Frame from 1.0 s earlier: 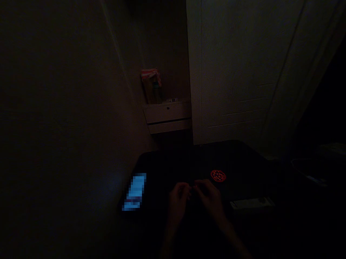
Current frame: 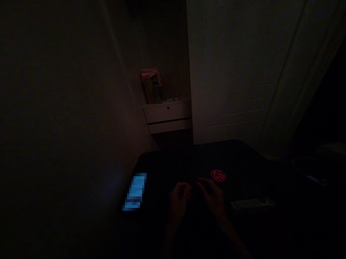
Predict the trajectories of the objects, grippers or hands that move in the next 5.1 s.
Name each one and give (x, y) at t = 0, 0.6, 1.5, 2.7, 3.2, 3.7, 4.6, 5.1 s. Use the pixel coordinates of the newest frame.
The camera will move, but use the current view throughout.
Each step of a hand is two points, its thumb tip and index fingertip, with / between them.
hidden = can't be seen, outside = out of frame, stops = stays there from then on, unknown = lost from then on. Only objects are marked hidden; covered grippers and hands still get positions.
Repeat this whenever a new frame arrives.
right hand: (199, 182)/(198, 181) (201, 185)/(197, 185) (203, 186)/(198, 182) (190, 194)/(187, 186) (193, 192)/(190, 187) (194, 192)/(190, 189) (194, 187)/(193, 187) (194, 187)/(193, 186)

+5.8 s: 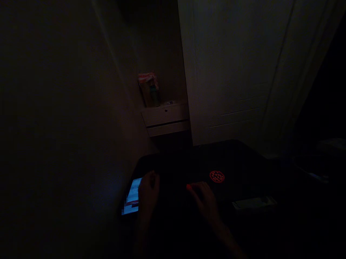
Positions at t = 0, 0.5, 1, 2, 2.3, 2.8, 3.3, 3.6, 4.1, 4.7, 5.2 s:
left hand: (157, 176)/(155, 173) (190, 190)/(191, 184) (186, 188)/(190, 185) (184, 188)/(189, 190) (186, 188)/(190, 192) (187, 190)/(190, 192) (186, 191)/(186, 188) (186, 191)/(185, 186) (189, 193)/(190, 189) stops

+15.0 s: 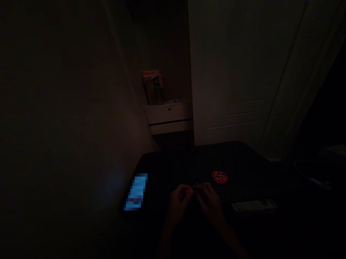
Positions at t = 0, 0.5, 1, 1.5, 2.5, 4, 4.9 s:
left hand: (193, 190)/(192, 190) (192, 190)/(193, 190) (192, 190)/(192, 190) (193, 190)/(192, 190) (193, 190)/(193, 189) (188, 187)/(186, 182) (189, 187)/(191, 186)
right hand: (198, 191)/(193, 189) (198, 187)/(195, 186) (202, 176)/(199, 175) (197, 180)/(195, 181) (198, 182)/(196, 183) (192, 191)/(184, 186) (195, 184)/(193, 185)

